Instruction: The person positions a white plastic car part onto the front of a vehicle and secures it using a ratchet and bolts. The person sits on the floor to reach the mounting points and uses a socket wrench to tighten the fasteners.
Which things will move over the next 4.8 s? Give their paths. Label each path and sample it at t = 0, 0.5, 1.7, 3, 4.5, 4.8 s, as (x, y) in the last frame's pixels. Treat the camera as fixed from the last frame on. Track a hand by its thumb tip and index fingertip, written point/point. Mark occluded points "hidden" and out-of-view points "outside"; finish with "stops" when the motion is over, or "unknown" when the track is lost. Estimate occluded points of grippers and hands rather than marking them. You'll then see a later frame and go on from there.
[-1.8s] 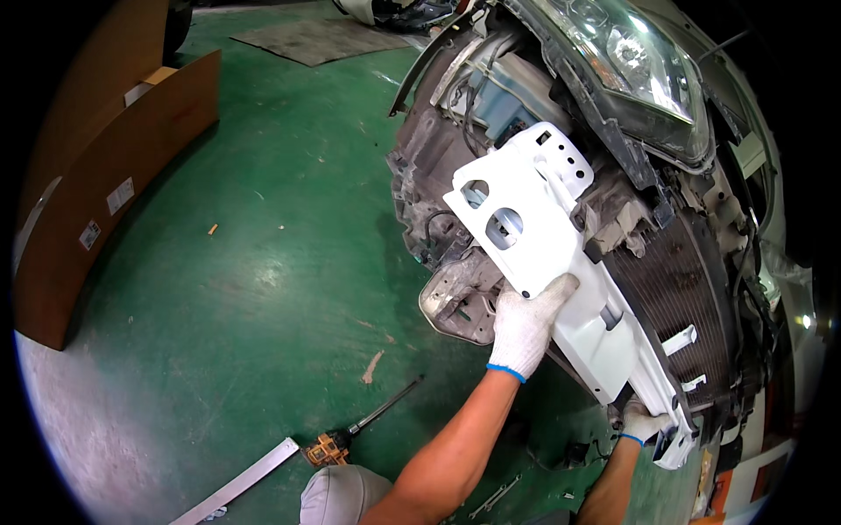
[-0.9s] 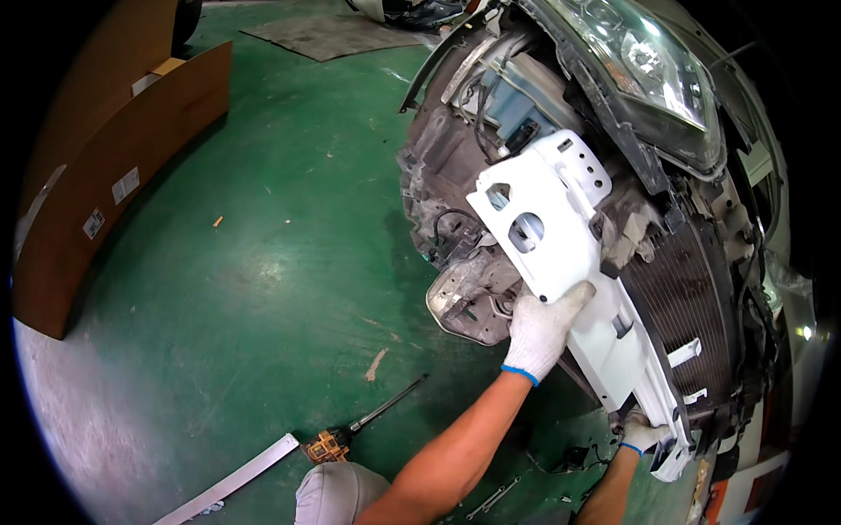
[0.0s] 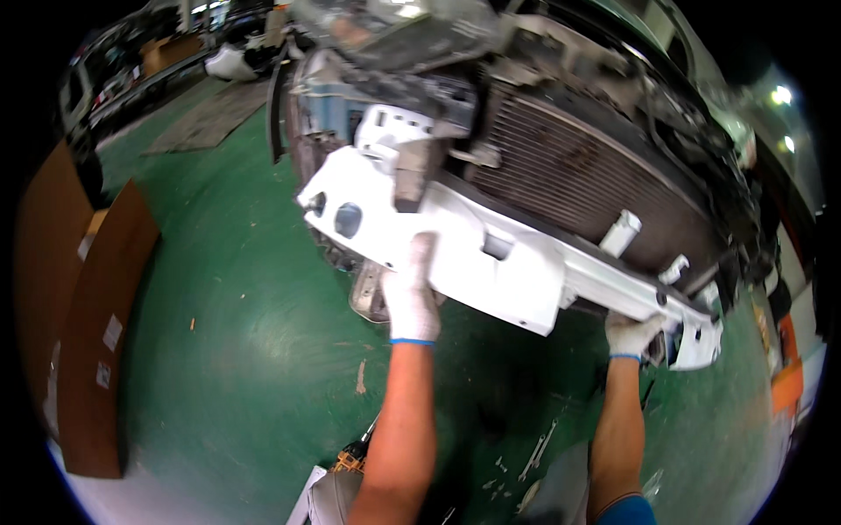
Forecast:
white bumper reinforcement beam: (572, 273) (606, 281) (655, 297) (658, 289) (645, 289) (635, 277)
left hand: (423, 233)/(420, 227) (417, 305)/(425, 281) (604, 265)/(583, 262) (593, 260)/(577, 258) (608, 266)/(575, 264) (589, 260)/(573, 259)
right hand: (669, 314)/(650, 288) (662, 309)/(631, 276) (693, 341)/(685, 330) (706, 328)/(696, 317) (696, 327)/(683, 318) (696, 324)/(685, 315)

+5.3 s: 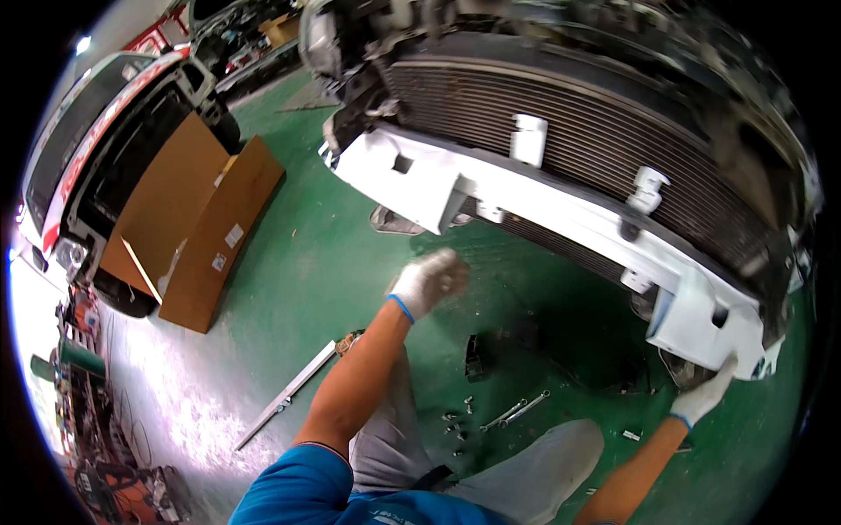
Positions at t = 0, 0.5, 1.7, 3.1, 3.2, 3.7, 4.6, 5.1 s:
white bumper reinforcement beam: (572, 213) (458, 179) (469, 176) (492, 174) (491, 175) (492, 179) (486, 174) (527, 194)
left hand: (448, 253)/(456, 256) (354, 152)/(364, 150) (364, 152)/(365, 145) (358, 176)/(373, 173) (358, 177)/(373, 174) (355, 172)/(374, 172) (342, 177)/(357, 176) (326, 137)/(333, 120)
right hand: (735, 359)/(730, 346) (574, 245)/(567, 242) (567, 200)/(561, 195) (567, 230)/(560, 234) (567, 229)/(560, 234) (593, 248)/(579, 236) (523, 209)/(531, 213) (509, 202)/(505, 207)

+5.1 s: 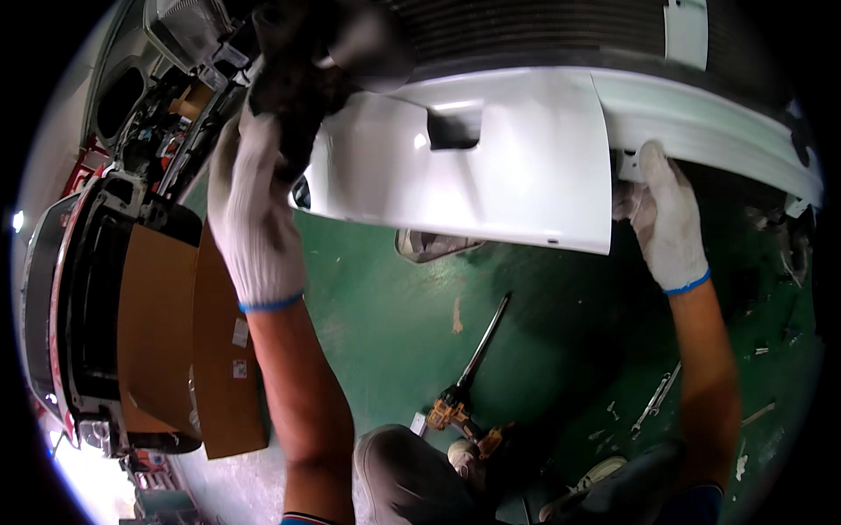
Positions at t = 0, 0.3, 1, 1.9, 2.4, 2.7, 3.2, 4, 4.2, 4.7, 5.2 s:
white bumper reinforcement beam: (696, 125) (691, 126) (703, 127) (697, 118) (694, 114) (694, 114) (671, 126) (696, 126) (696, 126) (708, 99) (699, 78)
long flat silver metal bar: (418, 424) (418, 424) (418, 424) (409, 459) (324, 464) hidden hidden hidden (260, 371) hidden hidden
dusty black air deflector flap: (292, 112) (294, 99) (287, 94) (300, 101) (307, 105) stops
left hand: (259, 154)/(260, 118) (275, 107)/(289, 100) (277, 120)/(262, 104) (410, 471)/(395, 455) (349, 386)/(341, 377) (353, 224)/(359, 216) (340, 177)/(361, 169) (386, 206)/(393, 182) (391, 192)/(402, 175) (420, 202)/(421, 172) (440, 156)/(434, 124)
right hand: (651, 145)/(619, 154) (638, 147)/(611, 156) (633, 162)/(606, 164) (547, 314)/(546, 303) (530, 330)/(535, 298) (410, 298)/(441, 196) (358, 152)/(374, 102) (367, 251)/(386, 184) (389, 246)/(412, 216) (404, 208)/(469, 181) (377, 187)/(416, 189)

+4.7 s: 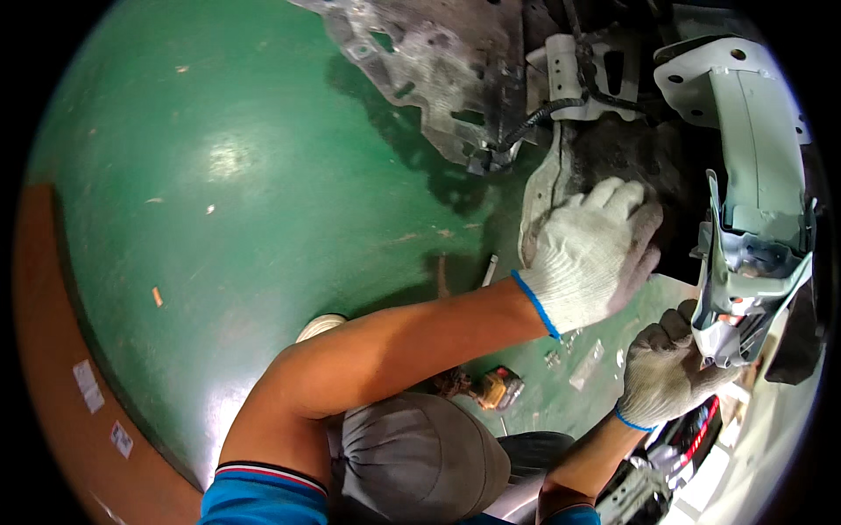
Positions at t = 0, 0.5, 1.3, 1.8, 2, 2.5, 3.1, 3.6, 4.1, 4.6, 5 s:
white bumper reinforcement beam: (756, 276) (771, 319) (716, 314) (613, 241) (604, 227) (627, 232) (628, 230) (630, 225) (641, 220) (636, 206) (647, 211)
left hand: (644, 257)/(651, 210) (654, 185)/(658, 131) (656, 159)/(657, 133) (606, 138)/(604, 118) (604, 126)/(602, 107) (619, 127)/(619, 112) (613, 112)/(615, 100) (624, 119)/(628, 103) (667, 87)/(680, 86) (667, 89)/(687, 95) (773, 225)/(719, 106)
right hand: (729, 359)/(716, 301) (741, 355)/(711, 310) (685, 351)/(719, 325) (741, 340)/(714, 265) (730, 322)/(700, 256) (726, 318)/(702, 255) (722, 314)/(698, 251) (729, 328)/(700, 250) (728, 312)/(715, 249) (725, 306)/(714, 249) (733, 317)/(728, 258)

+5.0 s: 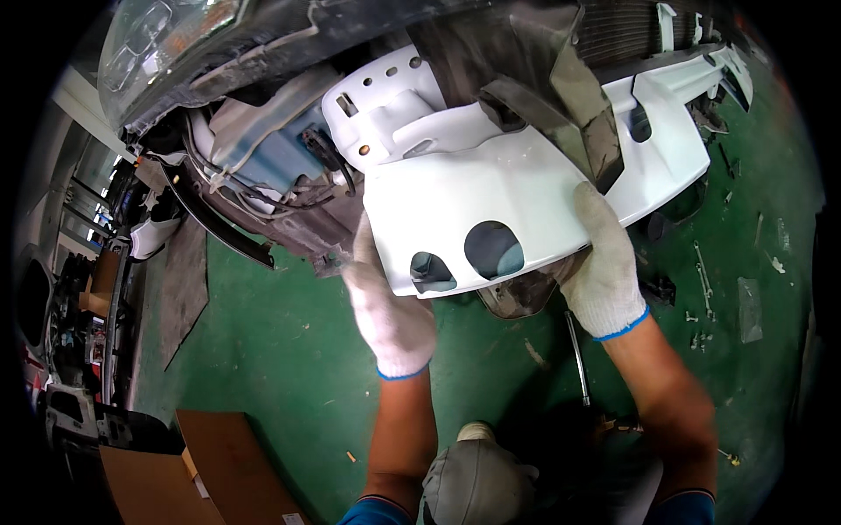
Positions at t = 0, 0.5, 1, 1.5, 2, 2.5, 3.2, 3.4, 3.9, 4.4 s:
white bumper reinforcement beam: (565, 190) (572, 194) (564, 198) (564, 191) (589, 172) (522, 177) (614, 40) stops
chrome socket extension bar: (578, 357) (578, 357) (578, 357) (578, 357) (578, 357) (578, 357) (578, 357) (578, 357) (554, 361) (589, 342)
orange and black cordless impact wrench: (618, 427) (618, 427) (618, 427) (618, 427) (618, 427) (618, 427) (618, 427) (616, 423) (613, 430) (625, 454)
left hand: (363, 252)/(378, 207) (416, 232)/(404, 206) (404, 228)/(407, 213) (405, 219)/(403, 199) (424, 227)/(407, 205) (370, 247)/(359, 215) (549, 380)/(548, 368) (558, 394)/(549, 380) (563, 349)/(562, 362) (590, 328)/(591, 340)
right hand: (585, 189)/(544, 170) (594, 193)/(559, 186) (579, 194)/(548, 183) (586, 187)/(552, 176) (591, 186)/(561, 171) (566, 209)/(534, 205) (624, 445)/(619, 419) (596, 424)/(596, 408) (598, 431)/(601, 409) (609, 453)/(613, 433)

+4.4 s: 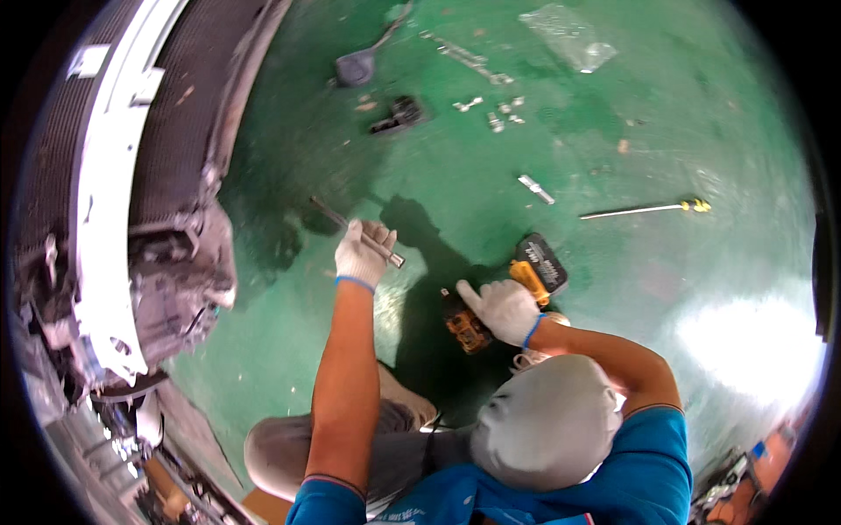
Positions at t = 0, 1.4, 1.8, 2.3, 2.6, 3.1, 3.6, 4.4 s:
chrome socket extension bar: (357, 232) (529, 227) (528, 229) (527, 219) (529, 216) (526, 222) (522, 219) (524, 215)
chrome deep socket: (536, 189) (459, 168) (465, 166) (462, 159) (458, 161) (459, 176) (452, 176) (451, 176)
left hand: (352, 218)/(362, 227) (449, 166)/(446, 141) (455, 164)/(455, 134) (453, 152)/(450, 130) (445, 151)/(443, 131) (445, 160)/(447, 150) stops
right hand: (488, 307)/(472, 284) (562, 290)/(559, 259) (574, 286)/(553, 267) (570, 275)/(554, 254) (573, 269)/(550, 251) (574, 266)/(550, 251) (566, 261)/(550, 244) (566, 260)/(557, 229)

